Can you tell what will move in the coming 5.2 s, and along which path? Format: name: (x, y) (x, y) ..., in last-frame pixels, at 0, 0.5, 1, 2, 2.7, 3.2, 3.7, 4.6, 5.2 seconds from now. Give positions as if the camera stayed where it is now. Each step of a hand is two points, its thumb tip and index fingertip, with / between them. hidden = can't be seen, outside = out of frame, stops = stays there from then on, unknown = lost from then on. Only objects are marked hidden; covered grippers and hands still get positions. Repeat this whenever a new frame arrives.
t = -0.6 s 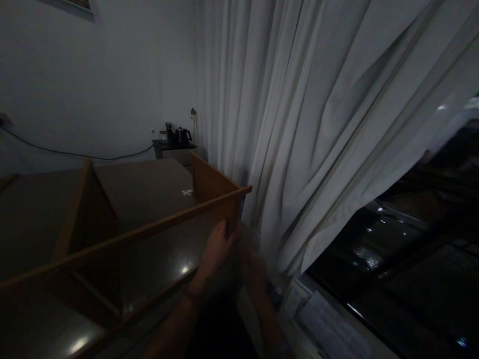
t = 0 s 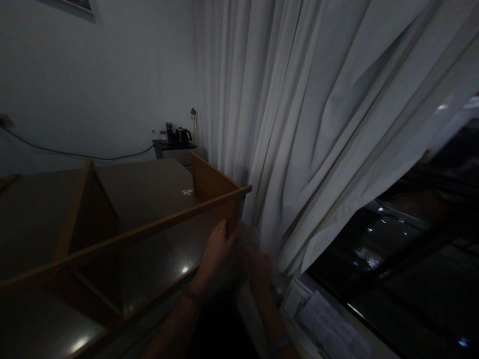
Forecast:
right hand: (244, 253)/(243, 250) (243, 252)/(244, 248) (247, 248)/(240, 259) (250, 248)/(236, 263) (244, 251)/(238, 259) (244, 249)/(239, 256) (245, 250)/(243, 243) (245, 251)/(238, 250) (242, 254)/(241, 257)

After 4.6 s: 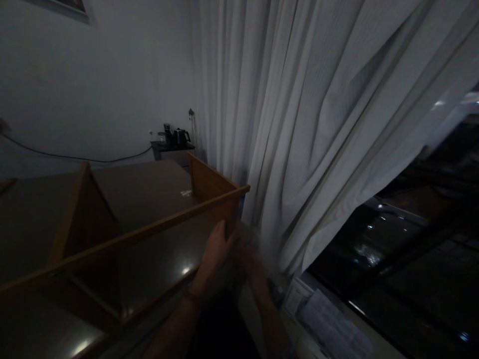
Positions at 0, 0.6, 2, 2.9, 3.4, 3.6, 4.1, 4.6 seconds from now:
right hand: (244, 251)/(238, 250) (242, 254)/(241, 257) (247, 249)/(246, 244) (245, 252)/(239, 249) (244, 252)/(243, 249) (245, 250)/(241, 252) stops

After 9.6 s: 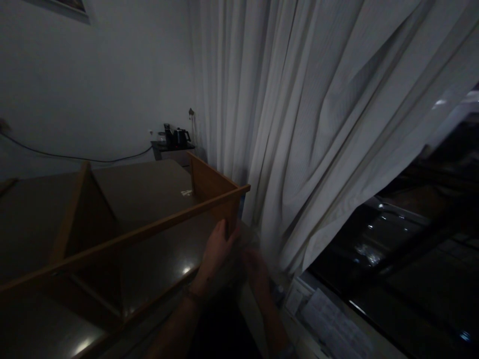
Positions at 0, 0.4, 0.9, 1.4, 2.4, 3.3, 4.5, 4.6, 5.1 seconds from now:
right hand: (245, 254)/(242, 253) (246, 253)/(242, 253) (246, 251)/(242, 251) (245, 251)/(245, 241) (245, 255)/(240, 252) (247, 246)/(241, 253) (243, 247)/(237, 262) (243, 248)/(239, 259) (244, 249)/(241, 249)

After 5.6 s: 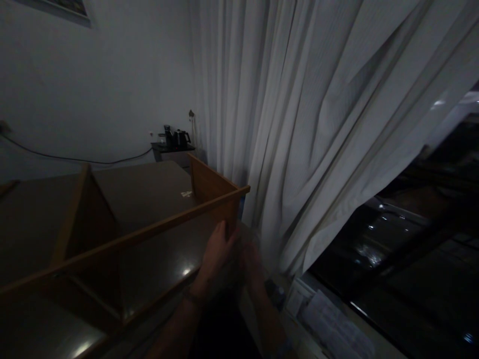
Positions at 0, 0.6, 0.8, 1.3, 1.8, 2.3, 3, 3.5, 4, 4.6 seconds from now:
right hand: (244, 247)/(243, 245) (239, 261)/(238, 253) (243, 254)/(238, 255) (249, 247)/(242, 246) (244, 254)/(243, 251) (244, 249)/(237, 264) (243, 255)/(242, 255) (248, 244)/(238, 255) (245, 253)/(245, 255) (245, 249)/(235, 263)

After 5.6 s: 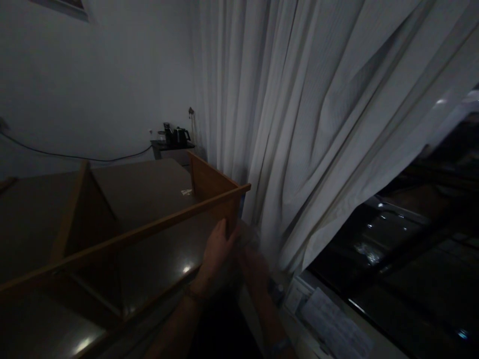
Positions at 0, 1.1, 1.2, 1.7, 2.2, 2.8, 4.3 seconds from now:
right hand: (239, 253)/(240, 257) (246, 246)/(239, 258) (245, 246)/(244, 258) (240, 249)/(237, 261) (248, 247)/(236, 269) (244, 248)/(241, 259) (246, 248)/(236, 267)

